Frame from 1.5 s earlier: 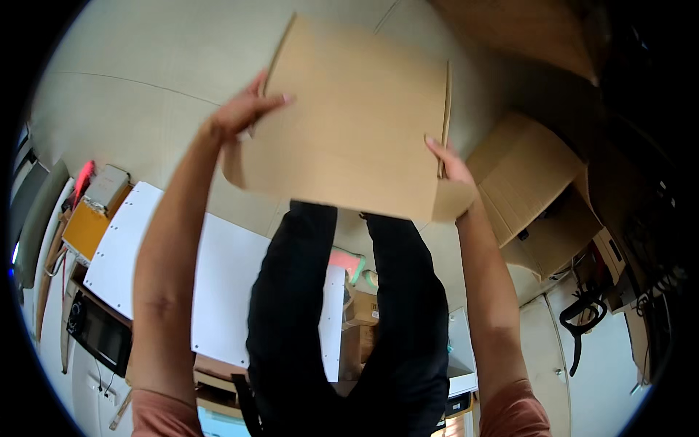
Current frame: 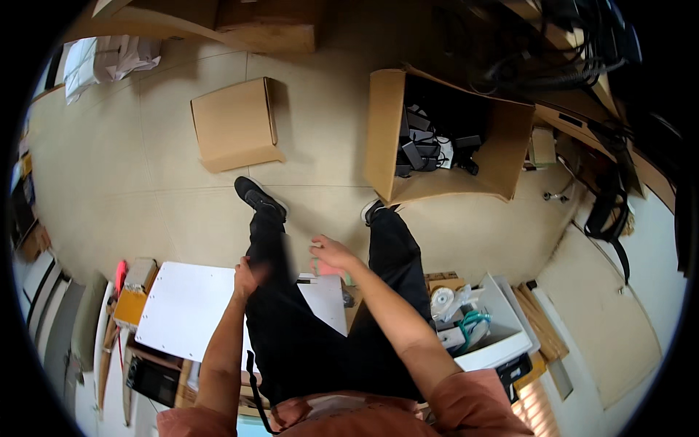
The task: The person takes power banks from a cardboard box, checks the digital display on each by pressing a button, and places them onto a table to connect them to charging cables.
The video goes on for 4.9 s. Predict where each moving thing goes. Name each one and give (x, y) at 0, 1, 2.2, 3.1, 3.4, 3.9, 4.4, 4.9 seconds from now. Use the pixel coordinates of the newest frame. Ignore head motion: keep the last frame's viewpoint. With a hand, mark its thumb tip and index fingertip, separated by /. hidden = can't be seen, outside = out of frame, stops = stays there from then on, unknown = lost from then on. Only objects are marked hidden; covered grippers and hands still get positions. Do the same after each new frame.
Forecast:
silver power bank with green display: hidden (464, 137) (468, 147) (449, 152) stops
left hand: (268, 267)/(250, 257) (397, 246)/(402, 240) (439, 220)/(443, 218) (439, 153)/(442, 166) (432, 150)/(444, 167) (428, 147)/(442, 161) (427, 147)/(441, 161) (425, 152)/(440, 169)
right hand: (308, 250)/(312, 244) (400, 138)/(399, 134) (470, 140)/(477, 150) (454, 154)/(455, 159) (447, 146)/(457, 153) (453, 142)/(458, 138) (441, 141)/(454, 138) (431, 146)/(445, 142)

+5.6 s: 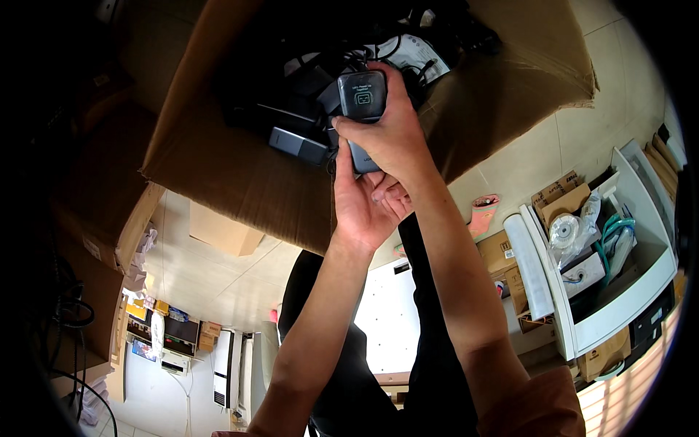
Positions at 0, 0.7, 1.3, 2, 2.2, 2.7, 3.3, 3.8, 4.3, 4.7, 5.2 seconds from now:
silver power bank with green display: (363, 117) (363, 114) (381, 91) (449, 39) stops
gray power bank with blue display: (355, 135) (355, 135) (355, 135) (348, 132) (351, 133) (330, 145) (315, 172) (316, 164) (305, 159) (290, 133) (285, 134)
left hand: (340, 143)/(391, 154) (341, 141)/(393, 155) (372, 140)/(415, 170) (382, 156)/(392, 158) (363, 164)/(372, 163) (356, 145)/(360, 140) (285, 203)/(347, 140) (311, 167)/(352, 133) (284, 163)/(300, 165) (274, 169)/(290, 162) (273, 170)/(285, 165)
right hand: (339, 124)/(372, 70) (341, 122)/(374, 68) (357, 103)/(381, 50) (370, 128)/(362, 100) (374, 128)/(360, 105) (368, 182)/(360, 127) (358, 204)/(359, 145) (377, 208)/(385, 174) (303, 211)/(305, 202) (391, 84)/(403, 66) (431, 91)/(431, 89)

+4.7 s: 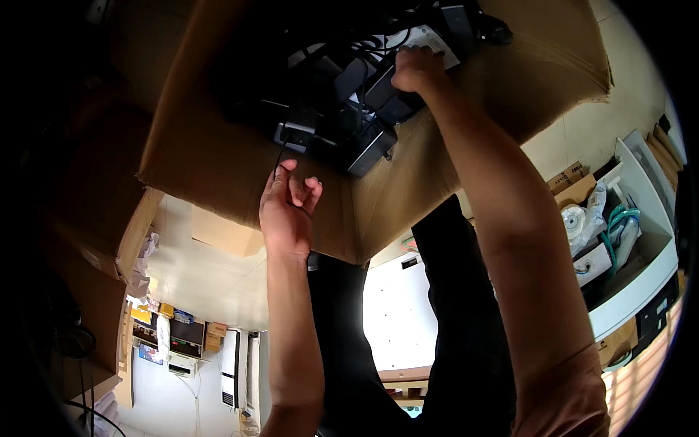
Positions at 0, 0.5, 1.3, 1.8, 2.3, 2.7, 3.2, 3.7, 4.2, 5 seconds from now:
gray power bank with blue display: (297, 129) (293, 131) (346, 188) outside outside (126, 436) (108, 402) (108, 401) hidden hidden
bunch of gray power banks: (382, 87) (384, 91) (383, 144) (442, 436) outside outside hidden hidden hidden (98, 401)
left hand: (278, 168)/(295, 160) (278, 169)/(290, 164) (319, 210)/(333, 234) (288, 423)/(305, 430) outside outside (110, 403)/(122, 406) (123, 399)/(129, 399) (124, 410)/(114, 398) (109, 393)/(92, 380)
right hand: (395, 75)/(406, 57) (436, 82)/(435, 79) (389, 193)/(401, 195) outside/(464, 407) unknown

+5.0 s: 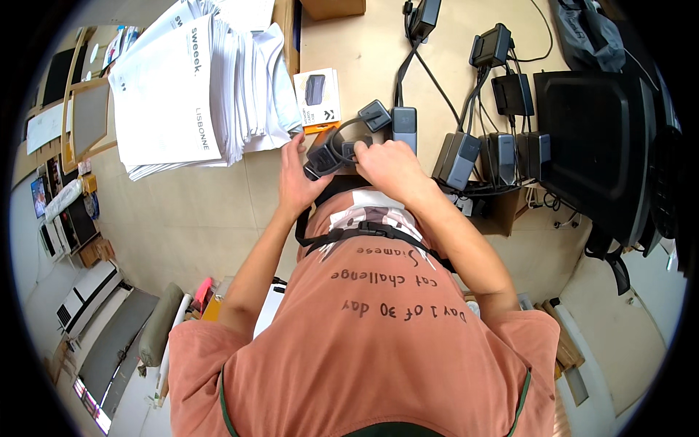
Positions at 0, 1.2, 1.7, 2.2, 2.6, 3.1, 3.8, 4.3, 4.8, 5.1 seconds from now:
gray power bank with built-in cable: (404, 129) (404, 129) (404, 133) (431, 148) (412, 179) (470, 254) hidden hidden hidden hidden
left hand: (332, 169)/(304, 136) (326, 164)/(306, 144) (315, 172)/(297, 147) (443, 32)/outside (431, 23)/outside (410, 21)/outside (408, 26)/outside (413, 32)/outside (420, 32)/outside (424, 33)/outside
right hand: (366, 162)/(370, 157) (356, 163)/(354, 151) (396, 136)/(420, 107) (420, 155)/(445, 132) (410, 198)/(436, 162) (478, 251)/(472, 250) (473, 214)/(474, 210) (384, 139)/(412, 117) (438, 156)/(474, 140) (465, 171)/(473, 166)

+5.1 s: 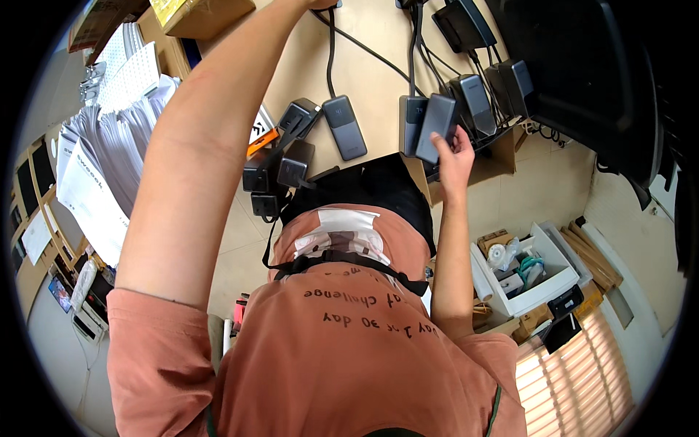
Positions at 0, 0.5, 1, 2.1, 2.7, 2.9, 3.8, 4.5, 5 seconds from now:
gray power bank with built-in cable: (437, 128) (432, 129) (409, 215) hidden hidden hidden hidden hidden hidden
gray power bank with built-in cable: (412, 126) (412, 126) (412, 126) (404, 116) (470, 211) (501, 193) hidden hidden hidden
left hand: outside outside outside outside outside outside (393, 1)/outside (400, 4)/outside (402, 4)/outside
right hand: (434, 134)/(442, 123) (416, 138)/(445, 121) (399, 237)/(414, 203) (389, 133)/(421, 102) (462, 229)/(481, 200) (497, 204)/(512, 186) (454, 129)/(476, 108) (462, 134)/(477, 110) (479, 131)/(486, 97)

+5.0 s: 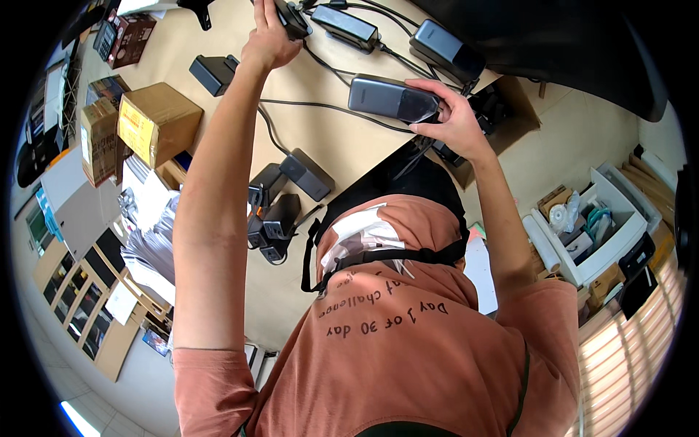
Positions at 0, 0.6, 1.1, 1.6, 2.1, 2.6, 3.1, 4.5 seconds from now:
silver and black power bank: (393, 99) (381, 119) (345, 147) (344, 146) (376, 124) (392, 113) (401, 113) (401, 113)
silver and black power bank: (448, 49) (448, 49) (448, 49) (448, 49) (448, 49) (447, 52) (438, 91) hidden
left hand: (300, 37)/outside (339, 77)/(312, 30) (347, 161)/(361, 127) (345, 163)/(358, 128) (373, 130)/(402, 106) (383, 117)/(411, 99) (417, 104)/(442, 69) (370, 133)/(365, 104)
right hand: (416, 128)/(409, 86) (404, 140)/(390, 104) (430, 135)/(434, 110) (415, 128)/(425, 101) (426, 130)/(435, 107) (453, 76)/(475, 52) (444, 113)/(458, 85) (436, 113)/(431, 100)

